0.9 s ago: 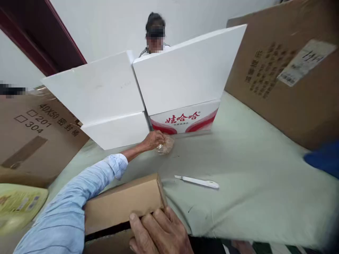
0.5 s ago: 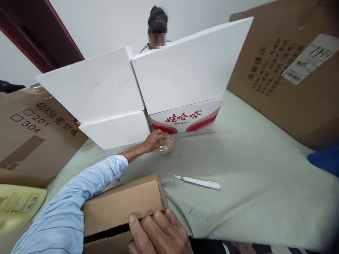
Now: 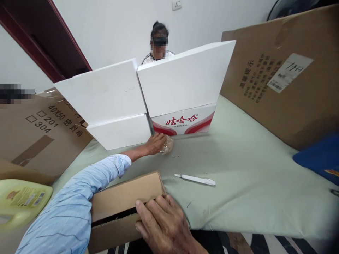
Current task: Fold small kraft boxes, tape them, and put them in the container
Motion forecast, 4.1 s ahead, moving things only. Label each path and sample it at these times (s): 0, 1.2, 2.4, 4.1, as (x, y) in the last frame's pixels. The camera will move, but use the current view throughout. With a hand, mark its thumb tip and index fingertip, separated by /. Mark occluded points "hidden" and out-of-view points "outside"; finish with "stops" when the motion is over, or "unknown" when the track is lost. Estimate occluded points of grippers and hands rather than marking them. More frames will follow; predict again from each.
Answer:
small kraft box: (127, 210) (108, 214) (127, 189) (223, 110)
left hand: (164, 145)/(167, 141) (87, 198)/(103, 179) (104, 187)/(89, 167) (147, 198)/(148, 202)
right hand: (141, 214)/(137, 202) (131, 235)/(128, 245) (161, 184)/(174, 156) (223, 122)/(225, 122)

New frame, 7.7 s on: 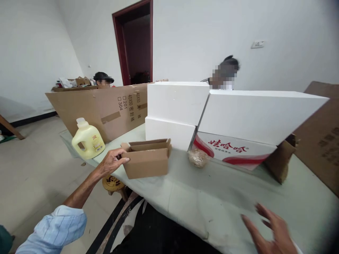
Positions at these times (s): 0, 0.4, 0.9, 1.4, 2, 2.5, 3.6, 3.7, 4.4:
small kraft box: (147, 159) (172, 195) (177, 197) (179, 196) (174, 190) (163, 183) (171, 185) (171, 185) (165, 184)
left hand: (128, 158)/(125, 160) (150, 173)/(146, 174) (142, 200)/(158, 181) (142, 215)/(156, 180) (147, 198)/(154, 168) (151, 192)/(155, 167) (158, 204)/(163, 176) (157, 206)/(163, 177) (147, 193)/(157, 175)
right hand: (243, 212)/(250, 198) (190, 214)/(199, 183) (201, 190)/(195, 192) (207, 181)/(201, 193) (206, 170)/(203, 178) (171, 181)/(170, 170) (171, 187)/(168, 191) (170, 189)/(167, 194) (205, 152)/(207, 156)

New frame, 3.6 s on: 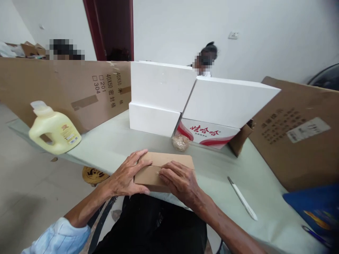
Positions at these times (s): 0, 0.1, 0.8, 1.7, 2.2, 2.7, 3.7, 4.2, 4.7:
small kraft box: (163, 171) (163, 171) (156, 170) (157, 183) stops
left hand: (150, 190)/(153, 162) (148, 191)/(153, 163) (138, 180)/(147, 162) (163, 162)/(165, 153) (176, 145)/(181, 145) (176, 145)/(183, 140) (174, 149)/(184, 144) stops
right hand: (163, 173)/(160, 177) (163, 175)/(160, 180) (190, 136)/(192, 139) (186, 139)/(187, 142) (193, 136)/(192, 139) (186, 138)/(187, 141) (187, 141)/(186, 144) (186, 141)/(188, 145) (189, 142)/(186, 142)

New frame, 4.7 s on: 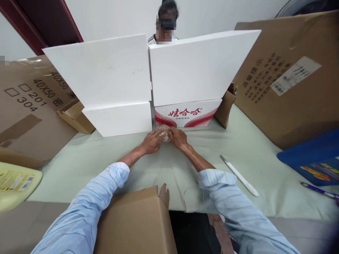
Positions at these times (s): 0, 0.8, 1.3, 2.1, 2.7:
small kraft box: (135, 222) (131, 219) (132, 192) (142, 201) (145, 196)
left hand: (156, 146)/(165, 136) (116, 186)/(119, 181) (90, 192)/(105, 179) (124, 203)/(134, 161) (116, 207)/(127, 168)
right hand: (169, 132)/(167, 132) (172, 227)/(156, 220) (167, 210)/(166, 169) (185, 202)/(180, 171) (173, 208)/(176, 187)

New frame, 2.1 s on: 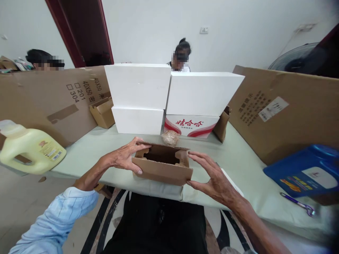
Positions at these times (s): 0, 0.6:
left hand: (142, 173)/(153, 147) (136, 176)/(146, 151)
right hand: (187, 178)/(186, 155) (178, 181)/(182, 167)

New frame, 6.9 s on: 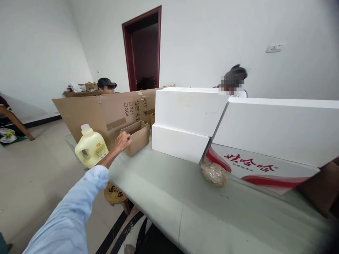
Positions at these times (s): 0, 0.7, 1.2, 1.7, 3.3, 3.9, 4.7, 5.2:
small kraft box: (136, 138) (176, 203) (190, 220) (200, 229) (195, 219) (195, 224) (193, 222) (194, 226)
white utility knife: hidden outside outside outside outside (223, 233) (210, 225) outside
left hand: (130, 140)/(130, 142) (142, 209)/(138, 215) (151, 208)/(161, 185) (156, 229)/(171, 194) (163, 230)/(173, 200) (162, 237)/(169, 204) (161, 235)/(169, 203) (158, 236)/(169, 201)

